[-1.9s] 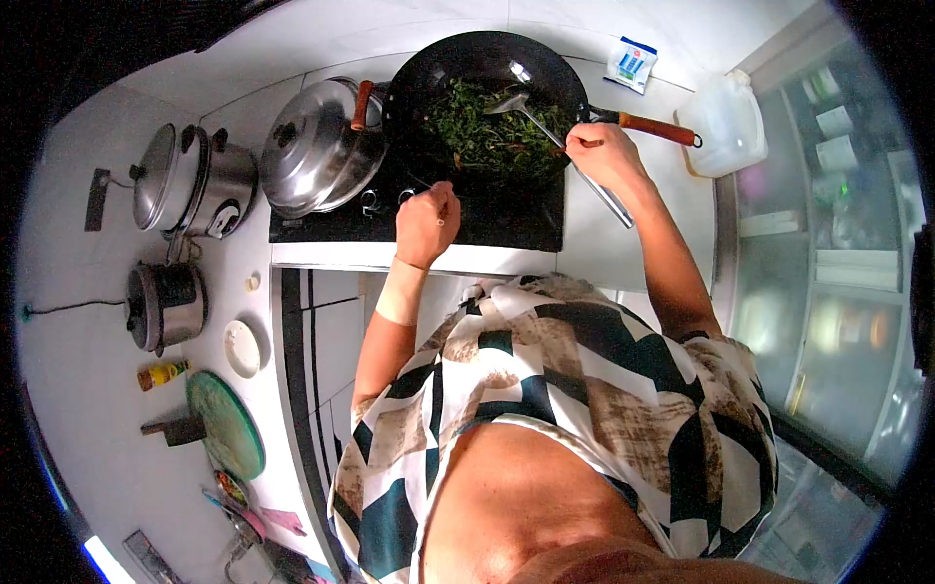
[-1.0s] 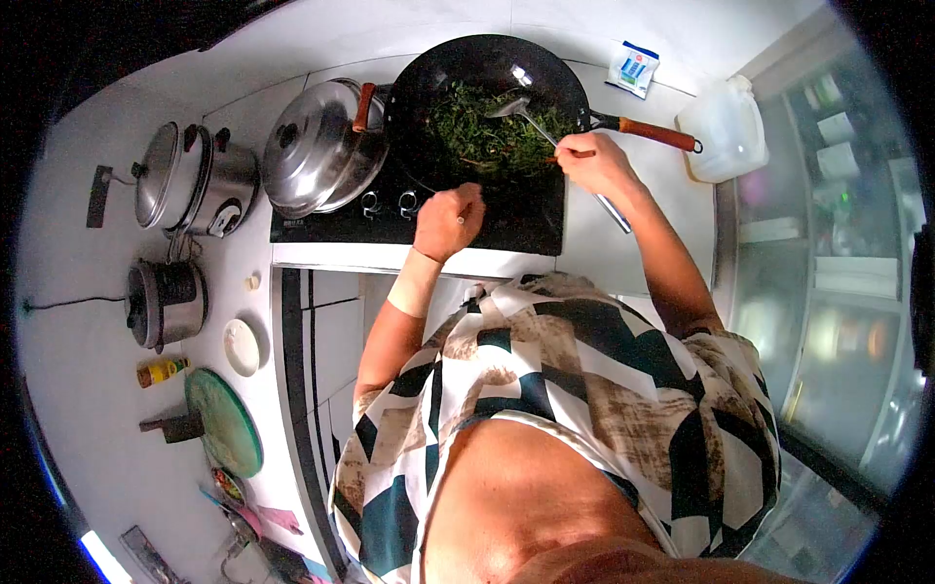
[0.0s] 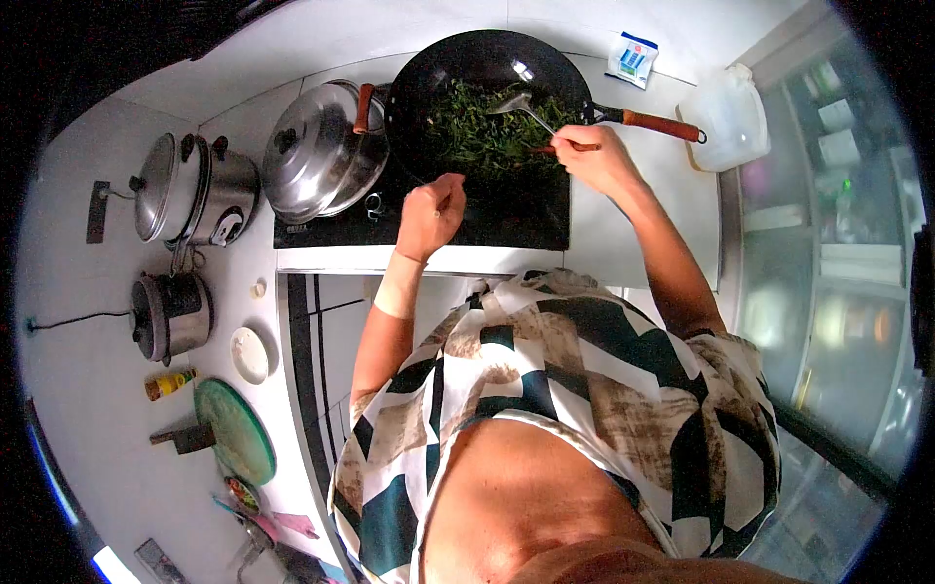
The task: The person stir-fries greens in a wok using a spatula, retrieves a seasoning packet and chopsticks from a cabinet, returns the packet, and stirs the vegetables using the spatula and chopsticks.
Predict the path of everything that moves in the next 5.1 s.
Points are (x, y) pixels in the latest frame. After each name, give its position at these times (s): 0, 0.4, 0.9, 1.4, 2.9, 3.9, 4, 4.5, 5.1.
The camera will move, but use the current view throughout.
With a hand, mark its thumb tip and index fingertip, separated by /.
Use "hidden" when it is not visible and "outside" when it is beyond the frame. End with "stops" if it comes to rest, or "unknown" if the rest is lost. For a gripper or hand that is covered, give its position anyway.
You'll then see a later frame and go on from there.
reddish-brown wooden chopstick: (560, 147) (538, 155) (556, 145) (547, 124) (550, 151) (523, 143) (538, 144) (542, 134) (528, 133)
reddish-brown wooden chopstick: (451, 191) (463, 187) (438, 183) (461, 166) (453, 172) (459, 181) (447, 183) (472, 183) (460, 195)
left hand: (460, 189)/(463, 186) (466, 188)/(467, 181) (452, 176)/(452, 172) (466, 169)/(472, 163) (461, 171)/(463, 165) (465, 179)/(465, 174) (459, 178)/(458, 172) (480, 180)/(481, 171) (465, 191)/(459, 196)
right hand: (556, 146)/(558, 152) (540, 147)/(542, 153) (551, 137)/(553, 141) (545, 124)/(546, 129) (545, 145)/(547, 152) (519, 140)/(523, 148) (531, 137)/(533, 147) (542, 134)/(540, 136) (525, 133)/(528, 136)

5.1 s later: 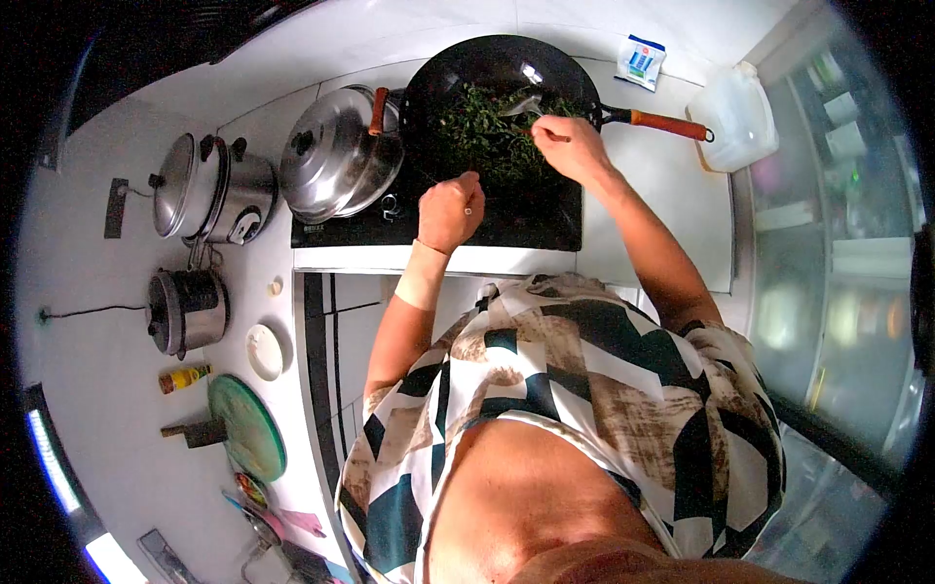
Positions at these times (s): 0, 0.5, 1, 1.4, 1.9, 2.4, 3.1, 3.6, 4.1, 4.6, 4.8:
reddish-brown wooden chopstick: (538, 133) (536, 143) (563, 158) (552, 156) (544, 143) (560, 151) (566, 129) (560, 135) (557, 143) (577, 136) (532, 129)
reddish-brown wooden chopstick: (472, 193) (477, 182) (473, 180) (483, 192) (464, 168) (460, 176) (466, 160) (465, 177) (460, 184) (437, 174) (447, 152)
left hand: (477, 189)/(471, 193) (483, 180)/(479, 180) (478, 176)/(479, 169) (489, 190)/(493, 187) (466, 167)/(470, 164) (467, 177)/(470, 175) (466, 166)/(472, 155) (467, 178)/(475, 171) (466, 183)/(471, 177) (446, 169)/(449, 167) (454, 150)/(456, 146)
right hand: (535, 133)/(538, 135) (534, 141)/(541, 146) (564, 157)/(566, 159) (555, 150)/(561, 156) (546, 141)/(550, 146) (558, 149)/(562, 153) (570, 119)/(563, 127) (563, 131)/(561, 138) (556, 140)/(558, 143) (574, 130)/(577, 135) (533, 124)/(533, 127)

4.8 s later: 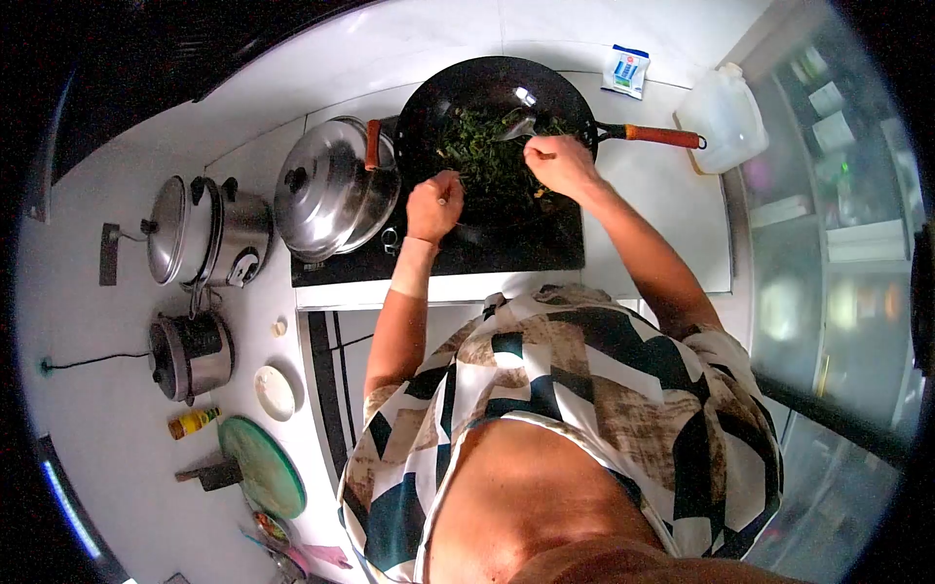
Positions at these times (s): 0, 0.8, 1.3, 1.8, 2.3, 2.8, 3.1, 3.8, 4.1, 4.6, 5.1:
reddish-brown wooden chopstick: (532, 155) (567, 174) (564, 165) (529, 167) (544, 165) (549, 173) (552, 173) (547, 159) (546, 154) (550, 156) (540, 157)
reddish-brown wooden chopstick: (449, 185) (431, 212) (441, 200) (449, 201) (448, 208) (462, 207) (461, 204) (467, 191) (458, 191) (487, 198) (477, 196)
left hand: (456, 183)/(457, 178) (441, 207)/(444, 202) (452, 197)/(456, 194) (457, 197)/(460, 192) (458, 202)/(461, 197) (470, 203)/(475, 201) (471, 202)/(475, 197) (476, 188)/(478, 182) (469, 189)/(471, 185) (493, 194)/(495, 189) (483, 194)/(485, 187)
right hand: (532, 150)/(533, 153) (562, 162)/(563, 167) (563, 159)/(563, 170) (528, 160)/(530, 165) (537, 161)/(541, 166) (545, 168)/(545, 173) (548, 167)/(550, 174) (544, 156)/(546, 160) (542, 153)/(546, 156) (549, 153)/(547, 157) (542, 156)/(543, 159)

